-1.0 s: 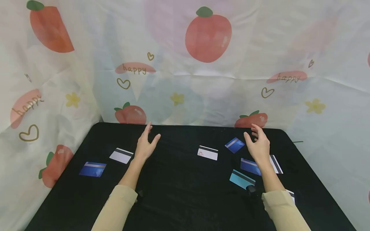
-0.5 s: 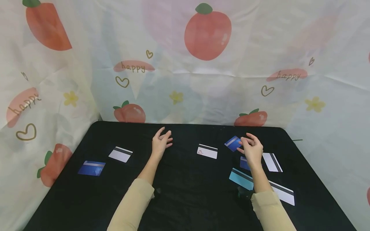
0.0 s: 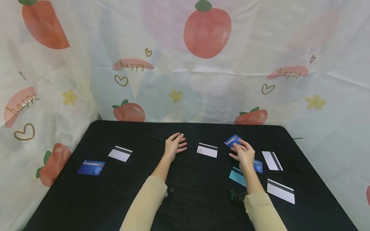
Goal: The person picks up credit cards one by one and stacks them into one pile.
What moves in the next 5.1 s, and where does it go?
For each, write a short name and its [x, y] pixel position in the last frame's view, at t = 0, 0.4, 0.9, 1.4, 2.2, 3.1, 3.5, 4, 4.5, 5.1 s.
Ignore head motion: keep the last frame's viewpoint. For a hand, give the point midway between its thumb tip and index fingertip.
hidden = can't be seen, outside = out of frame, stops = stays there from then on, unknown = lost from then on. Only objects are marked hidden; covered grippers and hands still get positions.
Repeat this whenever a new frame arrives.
white card with black stripe and pink mark: [207, 150] [207, 150] [207, 150] [207, 150] [208, 152] [209, 152] [208, 150] [206, 150] [203, 151] [196, 155]
left hand: [187, 133] [195, 136] [199, 138] [200, 140] [203, 146] [206, 151] [207, 149] [204, 147] [201, 148] [194, 153]
right hand: [242, 142] [236, 144] [231, 146] [229, 148] [229, 149] [229, 148] [229, 148] [223, 149] [219, 150] [212, 154]

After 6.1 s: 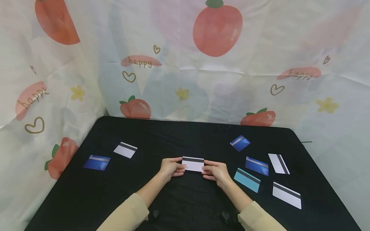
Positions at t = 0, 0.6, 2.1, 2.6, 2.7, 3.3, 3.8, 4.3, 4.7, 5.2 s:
right hand: [210, 163] [207, 166] [205, 168] [205, 168] [205, 168] [206, 168] [206, 168] [206, 168] [207, 166] [222, 156]

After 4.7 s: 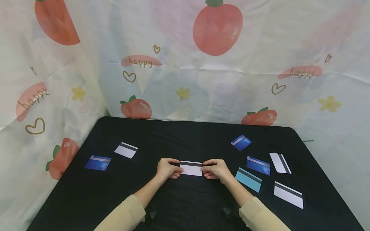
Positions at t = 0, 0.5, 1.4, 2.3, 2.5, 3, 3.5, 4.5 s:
left hand: [189, 165] [190, 158] [215, 157] [234, 161] [236, 163] [240, 165] [242, 168] [244, 175]
right hand: [208, 166] [223, 156] [266, 164] [283, 177] [282, 177] [278, 179] [277, 179] [275, 180]

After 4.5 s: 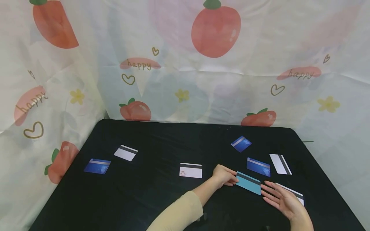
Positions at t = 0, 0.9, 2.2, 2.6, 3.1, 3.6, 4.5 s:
teal card with black stripe: [248, 183] [247, 179] [230, 168] [223, 167] [213, 166] [204, 166] [193, 168]
left hand: [244, 177] [242, 174] [226, 163] [218, 162] [209, 162] [200, 162] [189, 164]
right hand: [275, 181] [266, 179] [246, 166] [241, 166] [231, 164] [221, 164] [209, 166]

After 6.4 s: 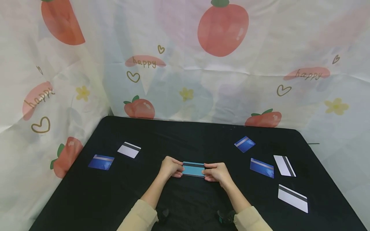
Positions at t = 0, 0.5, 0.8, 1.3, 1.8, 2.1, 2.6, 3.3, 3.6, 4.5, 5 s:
left hand: [191, 166] [191, 166] [191, 166] [190, 166] [190, 166] [190, 165] [195, 162] [210, 155] [217, 150] [240, 152] [249, 155]
right hand: [209, 168] [209, 168] [209, 168] [209, 168] [209, 168] [213, 166] [231, 160] [256, 156] [265, 156] [284, 160] [290, 165]

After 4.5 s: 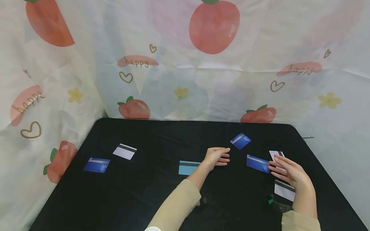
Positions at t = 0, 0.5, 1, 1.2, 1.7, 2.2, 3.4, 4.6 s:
dark blue card with silver stripe: [258, 164] [258, 164] [258, 164] [258, 164] [257, 164] [256, 164] [250, 164] [241, 157]
left hand: [235, 149] [244, 152] [248, 153] [248, 153] [248, 155] [248, 157] [246, 161] [236, 155]
right hand: [279, 156] [285, 160] [284, 162] [281, 161] [280, 162] [280, 162] [276, 160] [260, 159]

